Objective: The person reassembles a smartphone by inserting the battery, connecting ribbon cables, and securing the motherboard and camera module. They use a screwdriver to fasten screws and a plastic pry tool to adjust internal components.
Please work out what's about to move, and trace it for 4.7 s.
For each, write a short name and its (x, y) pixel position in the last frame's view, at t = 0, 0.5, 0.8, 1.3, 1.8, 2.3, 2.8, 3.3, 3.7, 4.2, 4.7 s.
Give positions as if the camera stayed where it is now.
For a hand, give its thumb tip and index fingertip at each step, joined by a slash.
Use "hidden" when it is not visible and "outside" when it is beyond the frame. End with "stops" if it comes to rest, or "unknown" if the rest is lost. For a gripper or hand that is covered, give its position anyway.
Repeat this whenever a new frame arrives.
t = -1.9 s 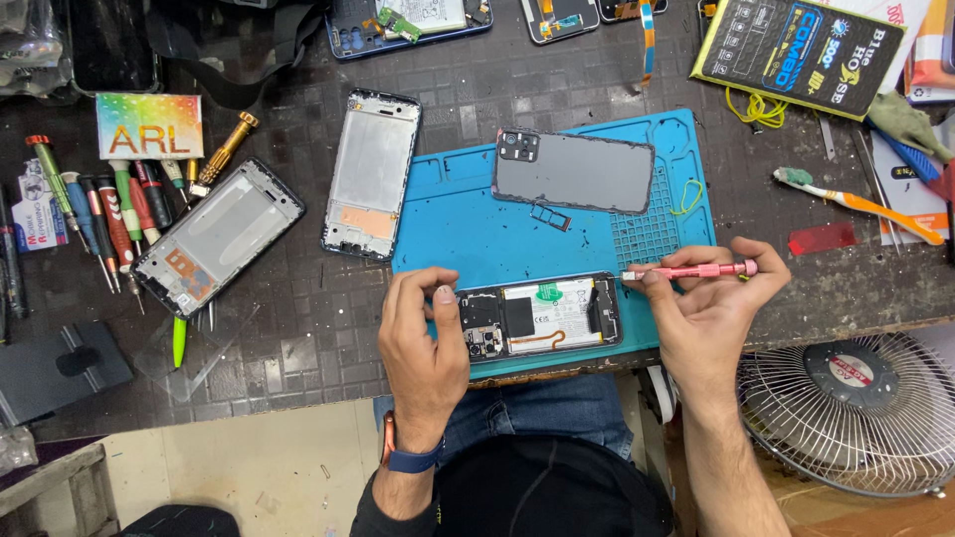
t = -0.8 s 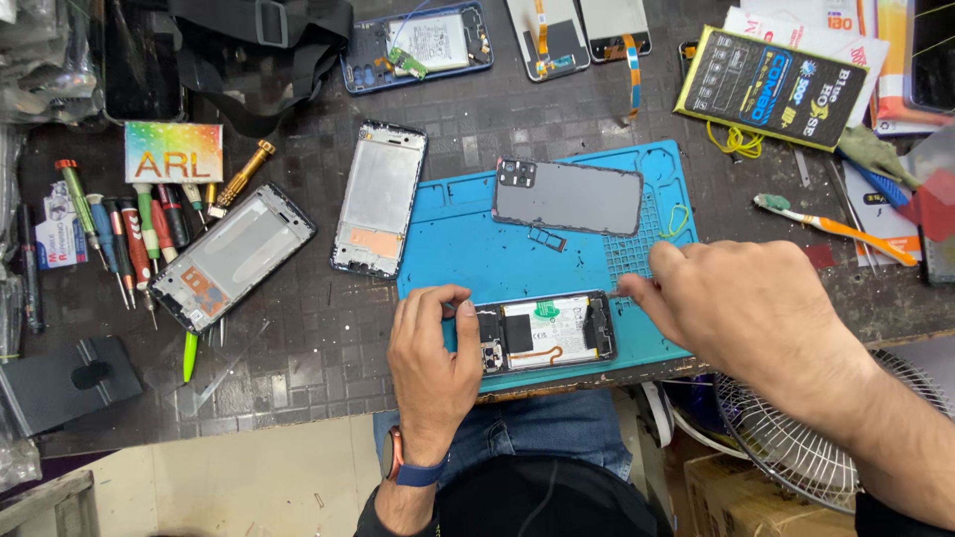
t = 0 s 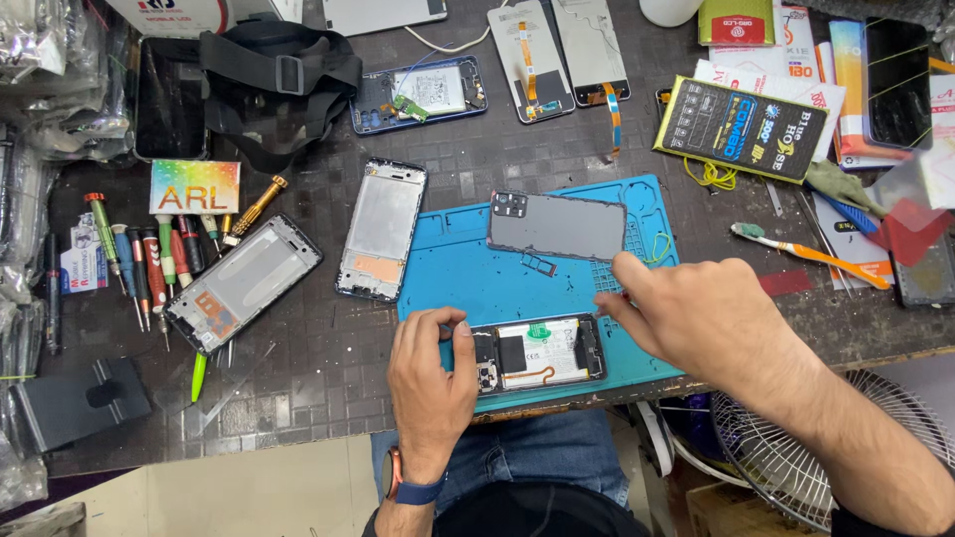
pink precision screwdriver: (627, 298) (627, 307) (625, 293) (580, 256) (663, 295) (676, 345) (674, 340) (672, 338) (652, 350) (641, 346) (629, 342)
right hand: (609, 305)/(643, 288) (608, 313)/(645, 296) (612, 303)/(635, 273) (562, 262)/(593, 236) (627, 295)/(693, 268) (639, 343)/(704, 325) (637, 340)/(703, 313) (637, 339)/(698, 314) (614, 354)/(651, 326) (614, 354)/(626, 334) (636, 353)/(663, 338)

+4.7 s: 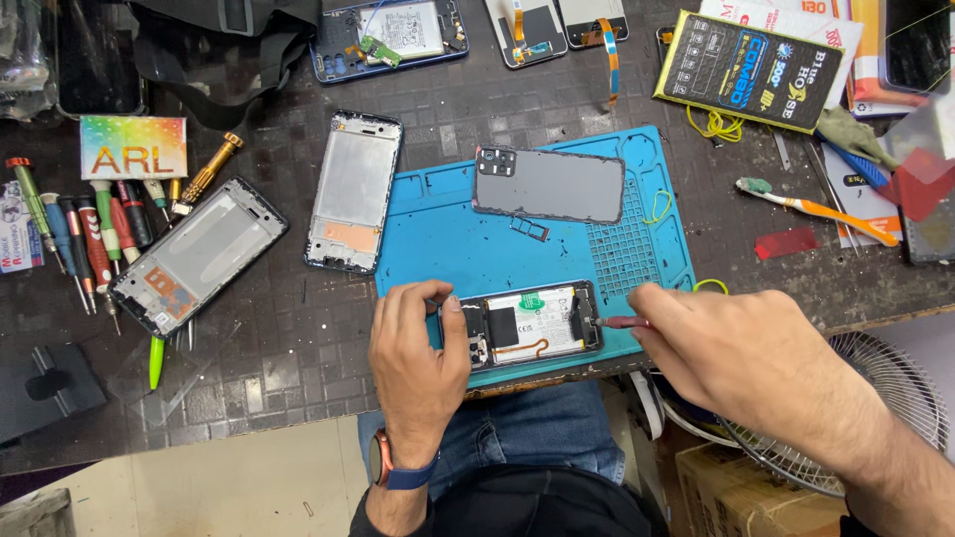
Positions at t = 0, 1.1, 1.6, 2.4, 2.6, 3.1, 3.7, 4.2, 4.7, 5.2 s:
pink precision screwdriver: (628, 322) (624, 321) (619, 319) (627, 322) (619, 315) (562, 236) (599, 226) (665, 312) (663, 316) (658, 350)
right hand: (635, 335)/(665, 318) (630, 335)/(660, 302) (623, 326)/(677, 306) (624, 341)/(667, 319) (613, 332)/(631, 294) (546, 244)/(581, 223) (579, 237)/(626, 200) (642, 328)/(704, 265) (637, 331)/(701, 267) (621, 354)/(688, 319)

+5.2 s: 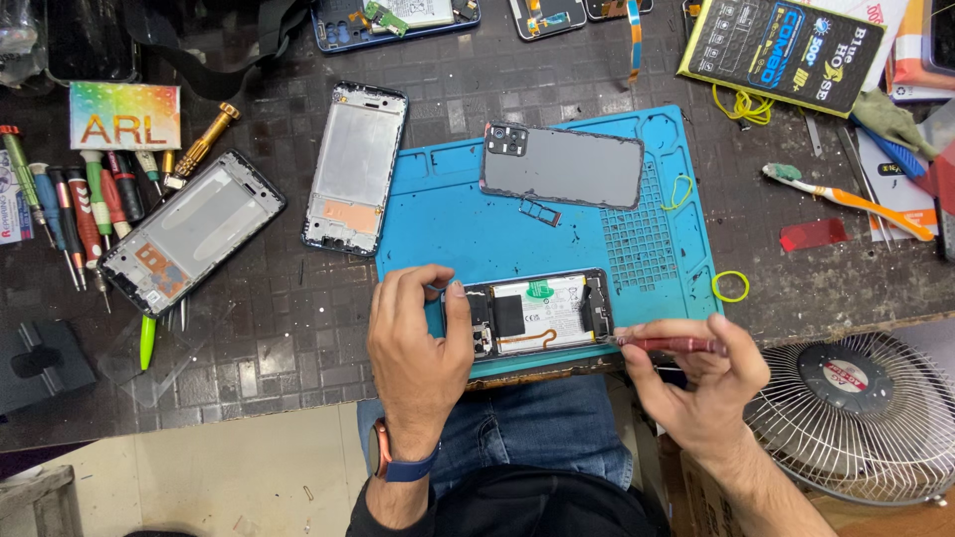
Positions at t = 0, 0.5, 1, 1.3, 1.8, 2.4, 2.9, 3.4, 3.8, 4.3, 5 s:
pink precision screwdriver: (671, 345) (621, 351) (614, 351) (610, 348) (625, 346) (628, 342) (632, 344) (633, 344) (658, 341) (662, 338) (553, 233)
right hand: (631, 348)/(707, 314) (632, 384)/(629, 353) (630, 392)/(633, 373) (641, 388)/(621, 363) (636, 366)/(696, 366) (636, 357)/(694, 350) (643, 363)/(689, 350) (634, 355)/(681, 346) (633, 343)/(668, 305) (657, 329)/(683, 295) (557, 237)/(583, 227)

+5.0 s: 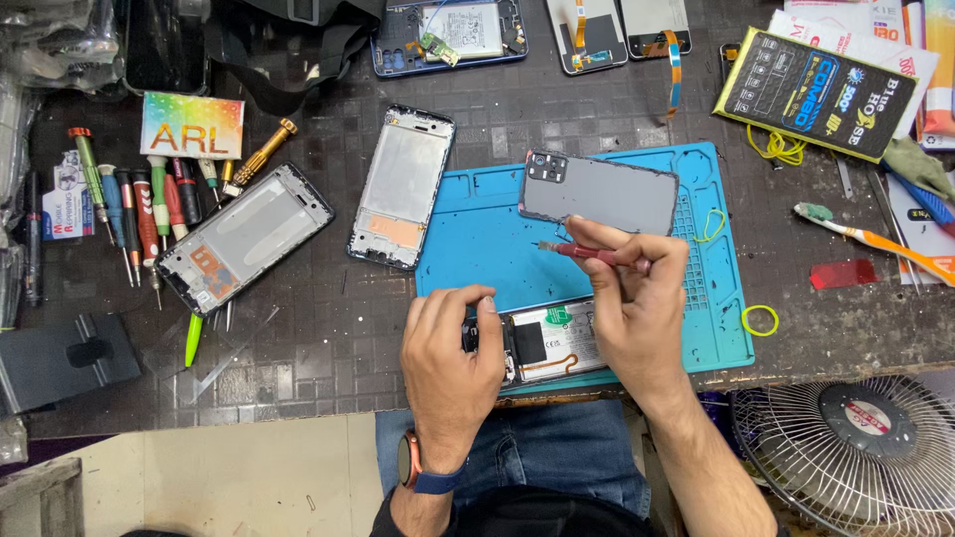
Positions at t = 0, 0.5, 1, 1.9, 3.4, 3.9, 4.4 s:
pink precision screwdriver: (591, 254) (582, 242) (588, 296) (532, 286) (527, 300) (532, 290) (498, 321)
left hand: (487, 304)/(486, 297) (469, 302)/(482, 297) (405, 317)/(449, 301) (408, 316)/(447, 302) (449, 308)/(454, 293) (461, 317)/(467, 287) (460, 316)/(466, 289)
right hand: (595, 258)/(622, 249) (588, 246)/(610, 241) (569, 305)/(614, 261) (521, 295)/(555, 253) (507, 314)/(537, 274) (513, 304)/(545, 263) (492, 334)/(501, 304)

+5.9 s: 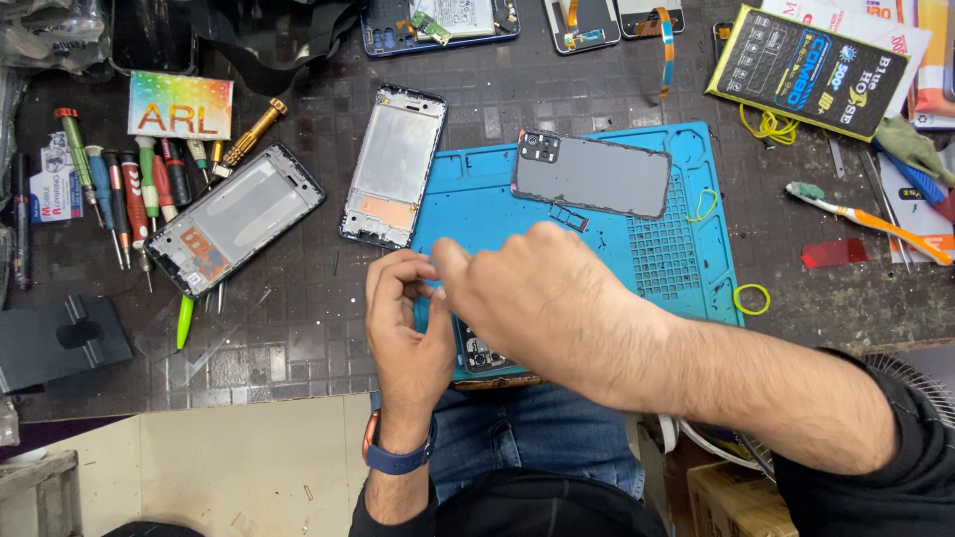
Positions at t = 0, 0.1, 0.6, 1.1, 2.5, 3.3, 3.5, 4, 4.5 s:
pink precision screwdriver: hidden hidden hidden (583, 261) (666, 178) (808, 128) (744, 155) (598, 198) (601, 193)
gray phone back cover: (591, 173) (591, 173) (591, 173) (591, 173) (598, 178) (652, 143) stops
left hand: (445, 288)/(437, 271) (446, 286)/(439, 270) (445, 286)/(437, 268) (446, 284)/(440, 270) (496, 196)/(483, 176) (508, 195)/(500, 188) (506, 195)/(497, 188) (508, 187)/(487, 184) (506, 187)/(489, 187)
right hand: (461, 310)/(491, 278) (460, 311)/(507, 286) (487, 293)/(474, 258) (546, 270)/(602, 227) (612, 225)/(657, 150) (792, 141)/(779, 130) (722, 153)/(731, 151) (599, 201)/(604, 186) (602, 196)/(610, 185)

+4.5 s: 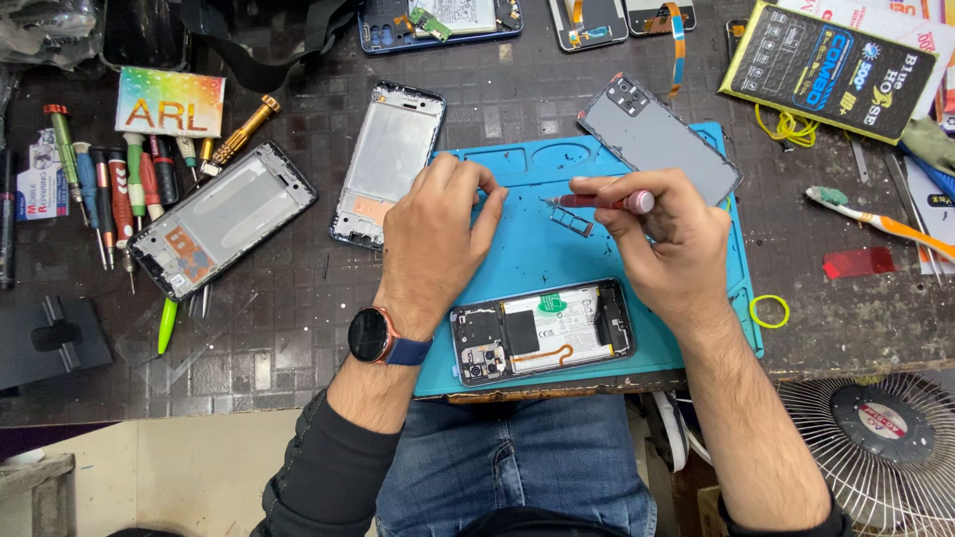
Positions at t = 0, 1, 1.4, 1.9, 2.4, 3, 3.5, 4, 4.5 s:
pink precision screwdriver: (600, 201) (574, 326) (571, 327) (569, 331) (572, 335) (571, 347) hidden hidden hidden
left hand: (503, 194)/(485, 194) (454, 366)/(439, 344) (480, 382)/(448, 331) (483, 381)/(449, 334) (493, 383)/(448, 330) (491, 383)/(448, 328) (491, 379)/(453, 325) (476, 395)/(440, 346) (483, 394)/(446, 344)
right hand: (601, 204)/(609, 193) (553, 344)/(609, 265) (550, 342)/(601, 268) (547, 346)/(596, 274) (550, 350)/(599, 282) (544, 366)/(595, 301) (520, 418)/(510, 385) (504, 397)/(532, 370) (512, 418)/(523, 382)

